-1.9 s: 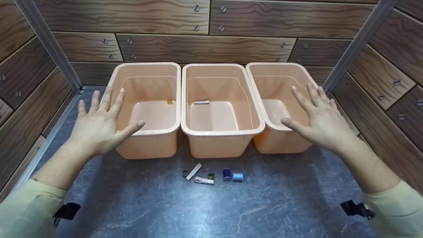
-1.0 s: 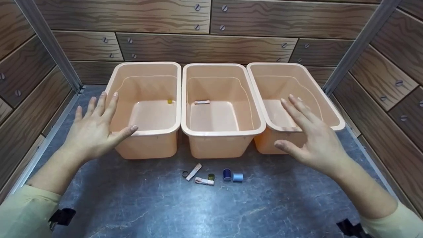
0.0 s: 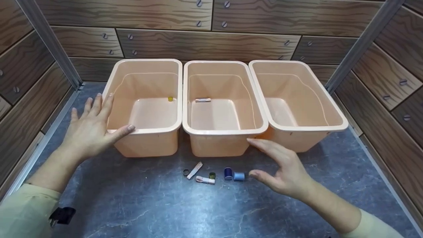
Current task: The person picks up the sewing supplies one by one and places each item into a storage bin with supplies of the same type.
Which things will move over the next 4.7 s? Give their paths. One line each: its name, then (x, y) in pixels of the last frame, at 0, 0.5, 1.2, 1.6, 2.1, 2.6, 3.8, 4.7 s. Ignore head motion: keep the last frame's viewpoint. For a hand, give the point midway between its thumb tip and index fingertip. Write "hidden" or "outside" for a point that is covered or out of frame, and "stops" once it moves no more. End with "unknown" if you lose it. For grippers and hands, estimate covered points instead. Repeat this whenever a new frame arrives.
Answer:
right hand: (254, 158) (235, 169) (226, 167) (221, 169) (218, 174) (217, 176) stops

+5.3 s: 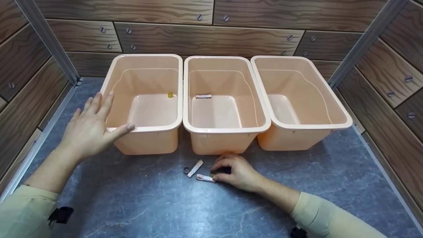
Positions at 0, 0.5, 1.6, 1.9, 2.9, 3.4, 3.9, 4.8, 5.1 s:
gold ring thimble: (213, 173) (212, 173) (213, 171) (210, 171) (198, 174) (194, 157) (191, 133) (174, 85) (165, 71)
right hand: (217, 176) (217, 176) (219, 171) (216, 172) (203, 177) (200, 160) (198, 137) (181, 90) (173, 77)

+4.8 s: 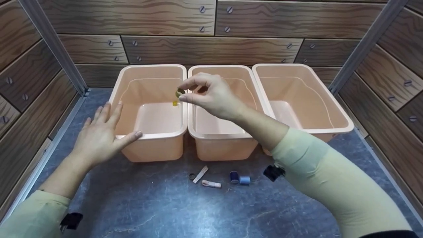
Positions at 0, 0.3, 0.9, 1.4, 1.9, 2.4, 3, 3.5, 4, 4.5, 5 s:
gold ring thimble: (180, 93) (171, 80) (157, 67) (155, 68) (153, 71) (155, 73) (158, 80) (161, 82) (160, 120) stops
right hand: (186, 98) (178, 86) (165, 74) (165, 74) (162, 77) (163, 79) (167, 85) (169, 87) (170, 86) (169, 82) (171, 73)

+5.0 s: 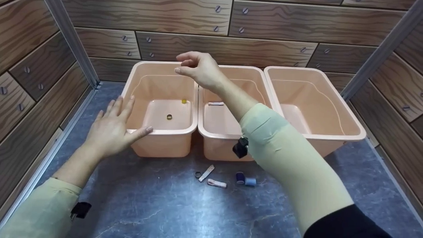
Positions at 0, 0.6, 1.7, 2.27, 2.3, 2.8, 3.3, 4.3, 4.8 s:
right hand: (184, 70) (189, 68) (207, 113) (212, 134) (212, 135) (216, 143) (215, 156) (209, 169) (205, 170)

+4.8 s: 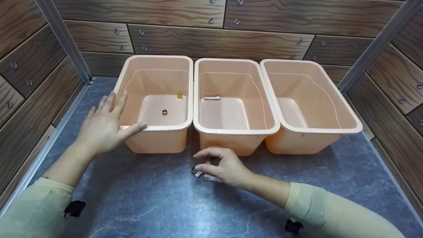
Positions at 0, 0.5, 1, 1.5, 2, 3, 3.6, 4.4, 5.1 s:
right hand: (202, 165) (200, 166) (200, 168) (200, 170) (200, 170) (200, 171) stops

